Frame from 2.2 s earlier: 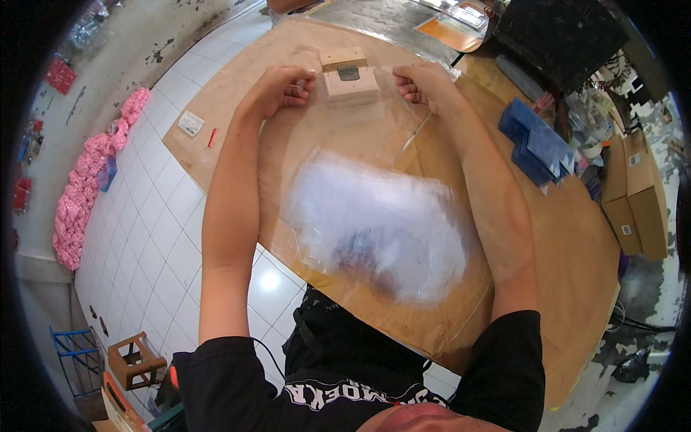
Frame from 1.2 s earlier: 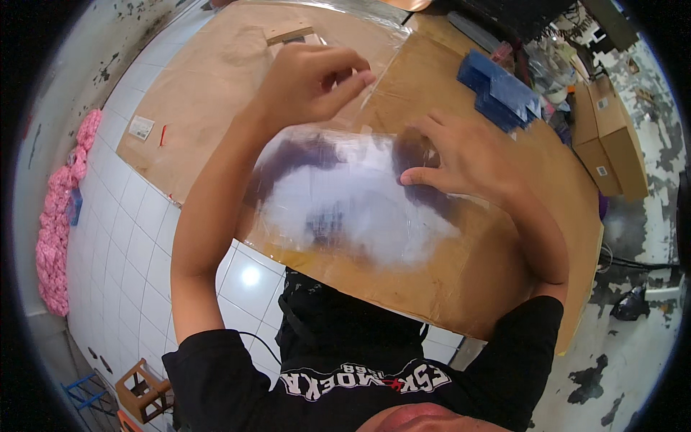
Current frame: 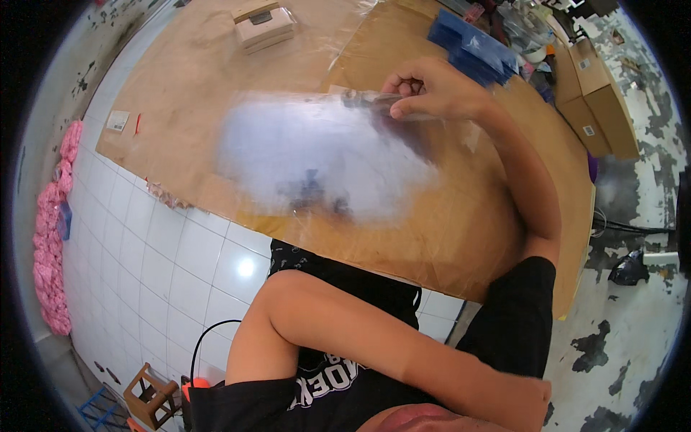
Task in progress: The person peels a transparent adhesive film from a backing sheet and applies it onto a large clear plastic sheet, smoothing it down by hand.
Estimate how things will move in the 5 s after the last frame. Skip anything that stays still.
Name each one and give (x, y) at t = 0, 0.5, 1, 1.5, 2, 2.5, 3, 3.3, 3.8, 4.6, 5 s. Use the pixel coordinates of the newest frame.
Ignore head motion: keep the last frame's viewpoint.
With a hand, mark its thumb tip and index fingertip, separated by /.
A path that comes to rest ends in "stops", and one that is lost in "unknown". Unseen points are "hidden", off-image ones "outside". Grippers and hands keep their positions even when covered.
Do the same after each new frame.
transparent plastic film piece: (408, 111) (419, 108) (412, 71) (406, 50) (407, 92) (385, 63) (379, 56) (387, 60) (383, 76) (372, 51) (374, 51)
left hand: outside (514, 285)/(527, 260) (401, 92)/(389, 68) (365, 54)/(365, 56) (400, 112)/(397, 110) (369, 47)/(370, 46) (342, 37)/(340, 31) (361, 52)/(351, 47) (360, 53)/(354, 50) (333, 35)/(326, 31) (339, 38)/(332, 38)
right hand: (396, 115)/(392, 98) (408, 81)/(404, 80) (421, 47)/(422, 48) (443, 31)/(439, 32) (404, 65)/(398, 46) (404, 61)/(395, 60) (415, 65)/(410, 67) (420, 60)/(415, 64) (406, 71)/(395, 71) (409, 71)/(401, 66) (412, 70)/(405, 67)

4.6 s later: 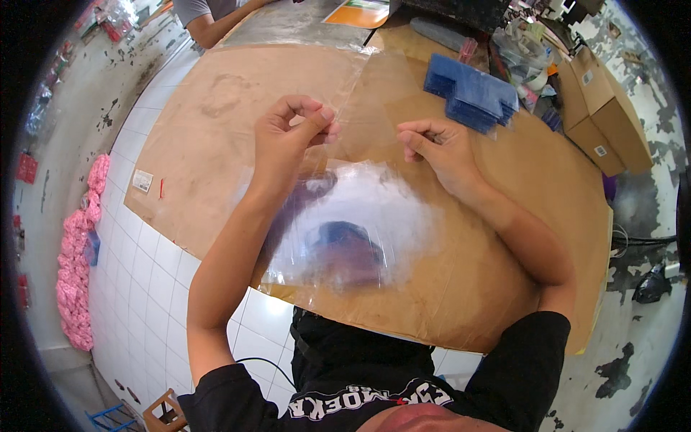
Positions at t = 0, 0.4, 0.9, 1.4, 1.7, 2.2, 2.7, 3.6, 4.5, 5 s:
transparent plastic film piece: (365, 121) (368, 120) (368, 123) (374, 143) (363, 134) (369, 132) (286, 119) (240, 108) (239, 103) (241, 103)
left hand: (324, 111)/(317, 107) (331, 113)/(325, 113) (332, 117)/(327, 114) (341, 120)/(346, 125) (304, 96)/(317, 101) (328, 109)/(330, 110) (248, 101)/(253, 111) (214, 107)/(216, 120) (209, 101)/(214, 112) (209, 103)/(214, 112)
right hand: (404, 135)/(397, 129) (408, 133)/(401, 129) (416, 135)/(411, 135) (415, 126)/(401, 128) (417, 124)/(404, 125) (427, 109)/(411, 113) (334, 85)/(334, 93) (269, 82)/(278, 86) (273, 70)/(281, 77) (277, 75)/(284, 80)

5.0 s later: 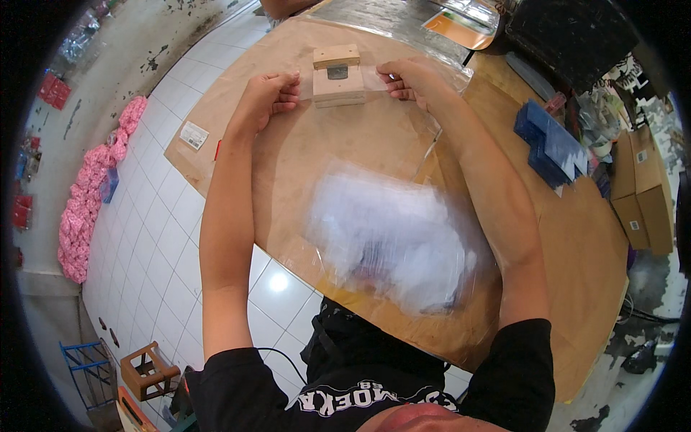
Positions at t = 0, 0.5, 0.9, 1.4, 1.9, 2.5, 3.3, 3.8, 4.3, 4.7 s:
transparent plastic film piece: hidden hidden hidden hidden hidden hidden hidden hidden (457, 202) (473, 195)
right hand: (379, 67)/(384, 74) (379, 65)/(383, 73) (381, 64)/(385, 73) (381, 62)/(386, 71) (383, 61)/(387, 70) (429, 12)/(429, 20) (464, 251)/(477, 191) (460, 251)/(472, 188) (461, 242)/(474, 187) (486, 205)/(483, 198)

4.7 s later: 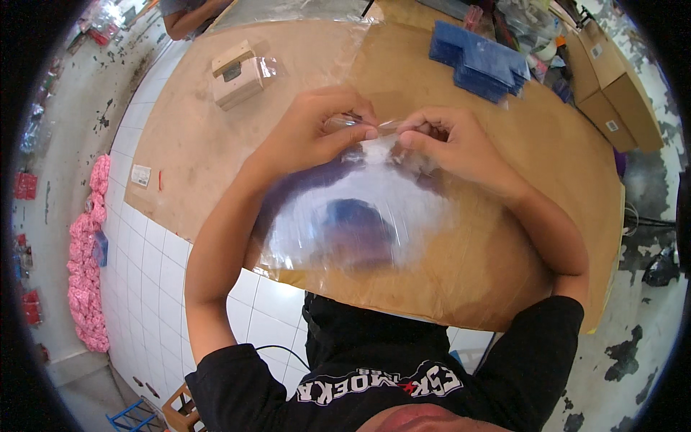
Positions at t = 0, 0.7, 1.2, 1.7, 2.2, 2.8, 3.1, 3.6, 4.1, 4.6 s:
transparent plastic film piece: (387, 135) (389, 145) (383, 111) (401, 139) (354, 88) (377, 97) (381, 98) (373, 97) (377, 80) (380, 79)
left hand: (367, 136)/(370, 120) (385, 136)/(380, 137) (342, 84)/(336, 113) (393, 144)/(393, 123) (336, 79)/(333, 70) (377, 126)/(376, 113) (348, 91)/(345, 80) (348, 86)/(344, 73) (331, 76)/(333, 65) (325, 68)/(327, 68)
right hand: (406, 140)/(404, 135) (401, 138)/(395, 138) (431, 95)/(424, 104) (411, 113)/(406, 115) (412, 112)/(406, 117) (403, 132)/(399, 125) (429, 96)/(419, 100) (416, 112)/(402, 106) (438, 91)/(423, 92) (437, 92)/(422, 94)

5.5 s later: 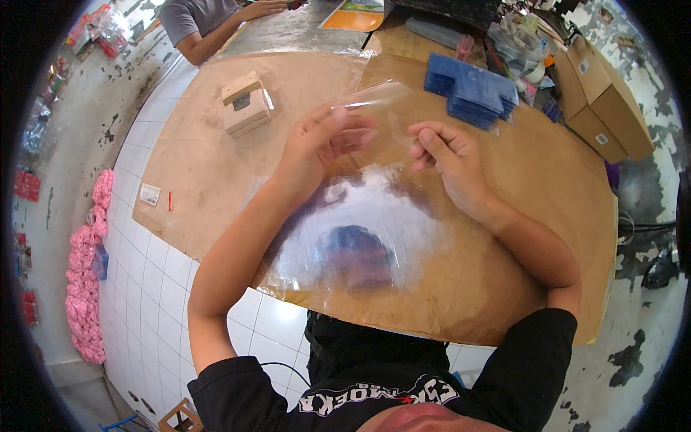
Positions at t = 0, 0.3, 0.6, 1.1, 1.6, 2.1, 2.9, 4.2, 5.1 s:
transparent plastic film piece: (378, 119) (371, 123) (380, 123) (384, 126) (386, 127) (387, 124) (387, 127) (384, 137) (379, 138)
left hand: (344, 115)/(355, 100) (305, 94)/(312, 81) (328, 106)/(322, 94) (328, 105)/(327, 99) (328, 103)/(332, 109) (335, 107)/(337, 114) (334, 109)/(339, 117) (357, 130)/(356, 121) (343, 116)/(344, 110)
right hand: (424, 133)/(409, 134) (423, 133)/(411, 138) (435, 119)/(425, 126) (442, 112)/(431, 117) (443, 112)/(432, 122) (445, 111)/(432, 122) (445, 113)/(434, 124) (422, 131)/(407, 122) (414, 134)/(405, 137)

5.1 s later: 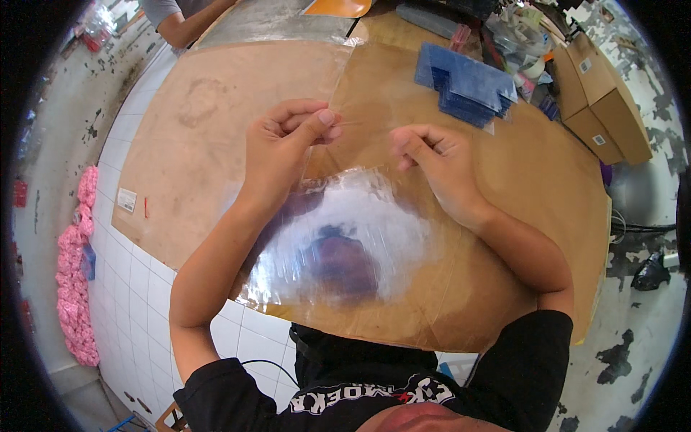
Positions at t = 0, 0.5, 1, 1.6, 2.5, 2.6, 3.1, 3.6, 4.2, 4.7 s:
transparent plastic film piece: (363, 138) (366, 137) (379, 140) (376, 135) (330, 104) (295, 97) (232, 106) (242, 114) (240, 112) (240, 106)
left hand: (322, 114)/(324, 107) (323, 119)/(326, 112) (341, 138)/(338, 129) (330, 121)/(336, 124) (267, 83)/(274, 96) (230, 87)/(241, 107) (193, 108)/(199, 119) (204, 120)/(203, 134) (201, 113)/(204, 126) (198, 111)/(204, 124)
right hand: (403, 134)/(392, 137) (440, 109)/(414, 120) (431, 119)/(415, 121) (427, 119)/(416, 119) (390, 74)/(381, 87) (349, 61)/(348, 76) (263, 74)/(274, 81) (272, 77)/(284, 84) (273, 72)/(283, 80) (271, 68)/(281, 78)

